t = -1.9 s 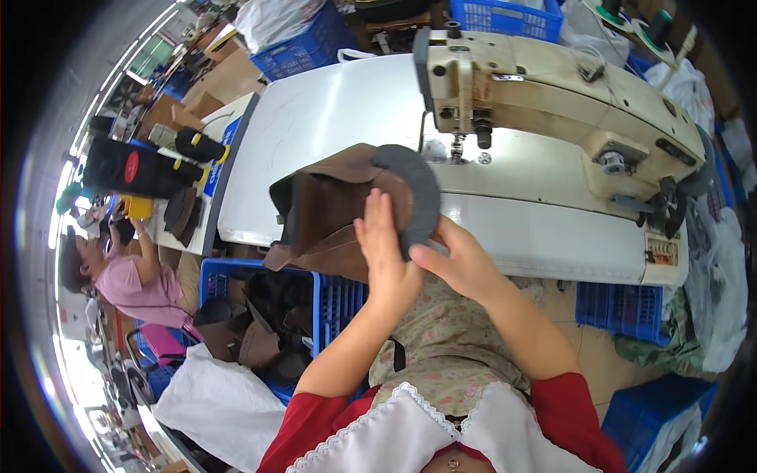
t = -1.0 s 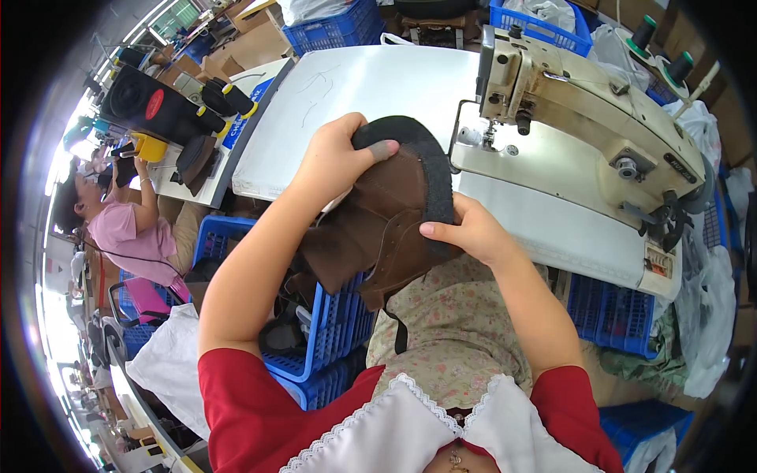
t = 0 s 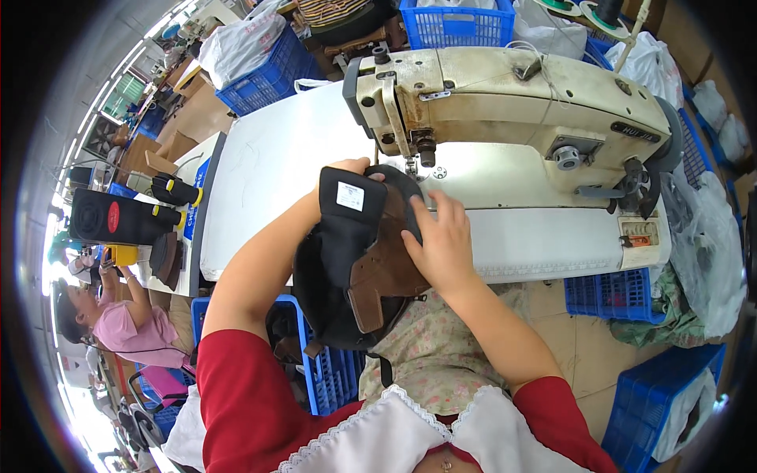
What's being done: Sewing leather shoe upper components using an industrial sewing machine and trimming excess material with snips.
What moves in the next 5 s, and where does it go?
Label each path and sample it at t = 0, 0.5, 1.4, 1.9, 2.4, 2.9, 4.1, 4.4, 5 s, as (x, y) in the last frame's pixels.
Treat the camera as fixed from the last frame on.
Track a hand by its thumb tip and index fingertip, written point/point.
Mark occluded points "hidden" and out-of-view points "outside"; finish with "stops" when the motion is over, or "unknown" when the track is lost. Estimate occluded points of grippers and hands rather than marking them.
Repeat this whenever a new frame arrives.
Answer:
brown leather shoe upper: (364, 254) (344, 244) (347, 201) (350, 207) (355, 200) (358, 198) (362, 193) stops
left hand: (386, 175)/(368, 174) (363, 170)/(363, 163) (374, 255)/(376, 225) (373, 255)/(371, 230) (386, 242)/(387, 216) (386, 244)/(392, 215) (388, 237)/(396, 212) (391, 234)/(397, 208) (392, 231)/(397, 205)
right hand: (415, 229)/(420, 204) (409, 238)/(400, 222) (401, 224)/(395, 208) (401, 216)/(394, 204) (411, 206)/(406, 193) (419, 205)/(415, 193) (422, 200)/(420, 188) (425, 196)/(422, 184) (429, 192)/(424, 179)

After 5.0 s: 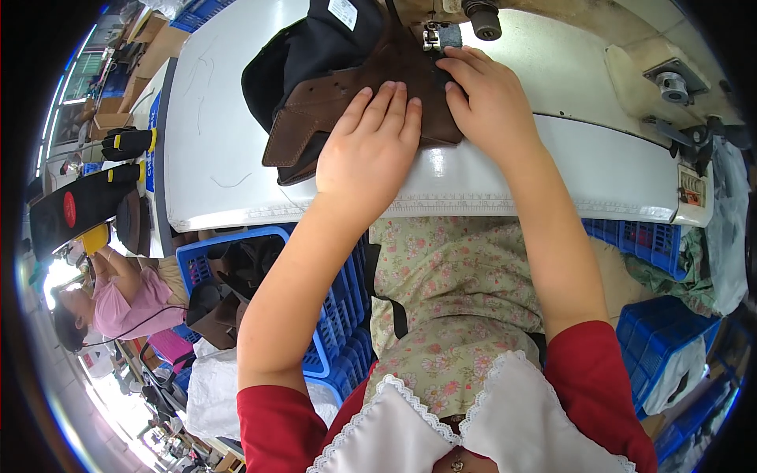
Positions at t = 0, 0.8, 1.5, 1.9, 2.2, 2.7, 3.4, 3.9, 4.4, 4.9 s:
brown leather shoe upper: (352, 80) (357, 84) (367, 96) (356, 98) (352, 106) (356, 110) (365, 114) stops
left hand: (403, 138)/(410, 101) (404, 150)/(417, 107) (342, 67)/(320, 51) (380, 45)/(345, 22) (394, 63)/(384, 29) (401, 65)/(392, 37) (404, 63)/(385, 38) (405, 62)/(380, 38) (412, 63)/(388, 43) (411, 63)/(384, 48)
right hand: (454, 83)/(446, 66) (434, 95)/(446, 67) (429, 96)/(440, 67) (429, 97)/(441, 66) (430, 99)/(442, 69) (433, 101)/(444, 70) (442, 99)/(450, 70) stops

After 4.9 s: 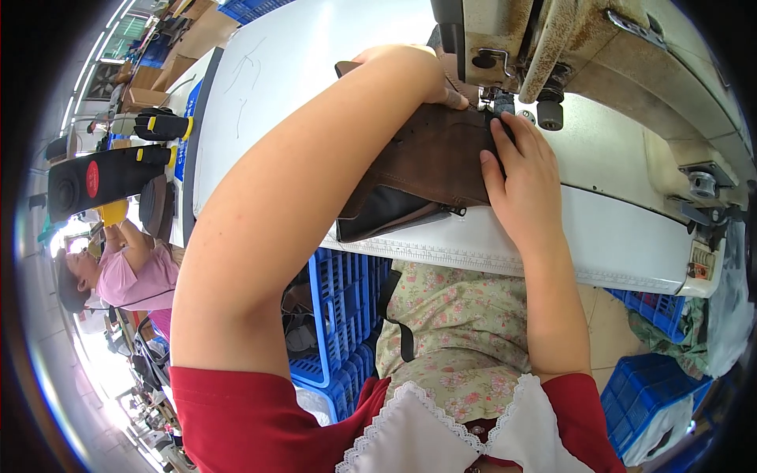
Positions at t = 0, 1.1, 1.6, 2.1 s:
brown leather shoe upper: (409, 149) (398, 126) (407, 128) (405, 128)
left hand: (458, 106)/(432, 84) (448, 181)/(461, 142) (452, 189)/(470, 154) (454, 191)/(471, 155)

